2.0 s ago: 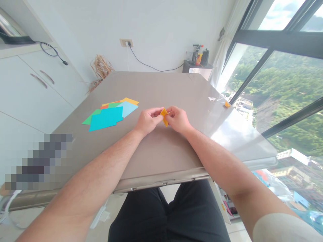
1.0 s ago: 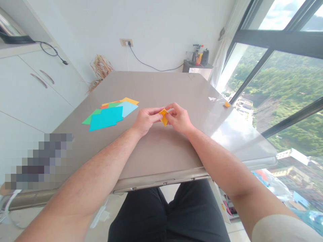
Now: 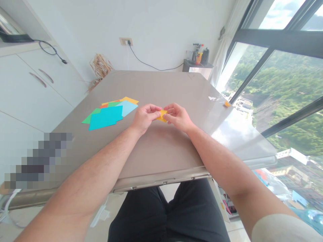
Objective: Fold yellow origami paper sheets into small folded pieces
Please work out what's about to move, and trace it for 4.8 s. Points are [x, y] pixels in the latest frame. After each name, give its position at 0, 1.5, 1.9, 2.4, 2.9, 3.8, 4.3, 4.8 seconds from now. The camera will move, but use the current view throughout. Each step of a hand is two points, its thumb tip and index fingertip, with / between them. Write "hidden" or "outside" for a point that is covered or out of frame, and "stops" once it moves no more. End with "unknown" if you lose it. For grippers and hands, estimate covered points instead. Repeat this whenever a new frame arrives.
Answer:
left hand: [162, 113]/[160, 110] [162, 114]/[159, 115] [163, 114]/[158, 116] [164, 115]/[158, 118] [165, 114]/[162, 114] stops
right hand: [164, 116]/[165, 111] [165, 116]/[168, 118] [163, 115]/[169, 118] [163, 116]/[169, 119] [162, 114]/[166, 119] [164, 116]/[166, 119] [164, 115]/[165, 117] [164, 115]/[165, 114]

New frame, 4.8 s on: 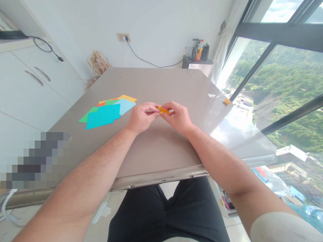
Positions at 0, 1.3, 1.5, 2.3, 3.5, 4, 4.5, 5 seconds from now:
yellow origami paper: [164, 111] [163, 115] [163, 116] [162, 118] [162, 118] [161, 120] [159, 117] [160, 116]
left hand: [164, 113]/[160, 114] [165, 114]/[161, 111] [164, 113]/[161, 112] [162, 112]/[160, 114] [161, 112]/[160, 114] [160, 113]/[158, 116] [157, 111]/[155, 113] [159, 109]/[156, 113]

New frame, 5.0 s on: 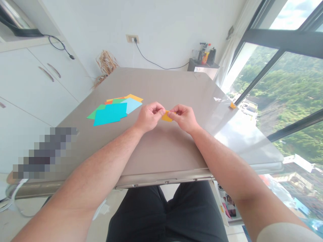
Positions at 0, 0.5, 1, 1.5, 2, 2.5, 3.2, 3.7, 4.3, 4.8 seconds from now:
yellow origami paper: [167, 116] [165, 115] [166, 115] [172, 125] [169, 104] [167, 109] [164, 109] stops
left hand: [166, 110]/[163, 113] [164, 109]/[161, 112] [163, 110]/[161, 113] [166, 124]/[165, 125] [168, 109]/[164, 111] [170, 113]/[168, 111] [168, 112]/[164, 113] [167, 111]/[163, 113] [170, 111]/[165, 114] [171, 112]/[165, 114]
right hand: [167, 113]/[171, 116] [167, 112]/[173, 116] [169, 114]/[172, 118] [173, 121]/[174, 122] [167, 111]/[171, 112] [167, 115]/[174, 118] [165, 114]/[169, 117] [167, 111]/[171, 116] [168, 110]/[171, 113] [167, 109]/[170, 113]

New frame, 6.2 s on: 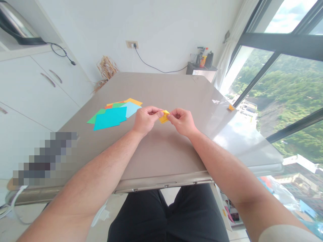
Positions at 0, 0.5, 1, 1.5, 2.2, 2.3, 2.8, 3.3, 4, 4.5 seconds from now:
left hand: [165, 112]/[163, 112] [164, 111]/[162, 113] [169, 115]/[165, 115] [169, 116]/[165, 116] [168, 113]/[165, 113] [168, 112]/[164, 113] [167, 114]/[165, 114] [171, 115]/[165, 118] [170, 115]/[165, 118] [167, 113]/[164, 114]

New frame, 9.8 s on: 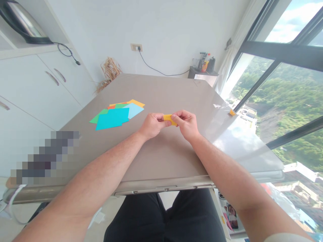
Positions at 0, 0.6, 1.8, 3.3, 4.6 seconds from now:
left hand: [173, 122]/[172, 122] [175, 124]/[169, 126] [169, 119]/[166, 121] [172, 123]/[169, 124] [168, 117]/[165, 118]

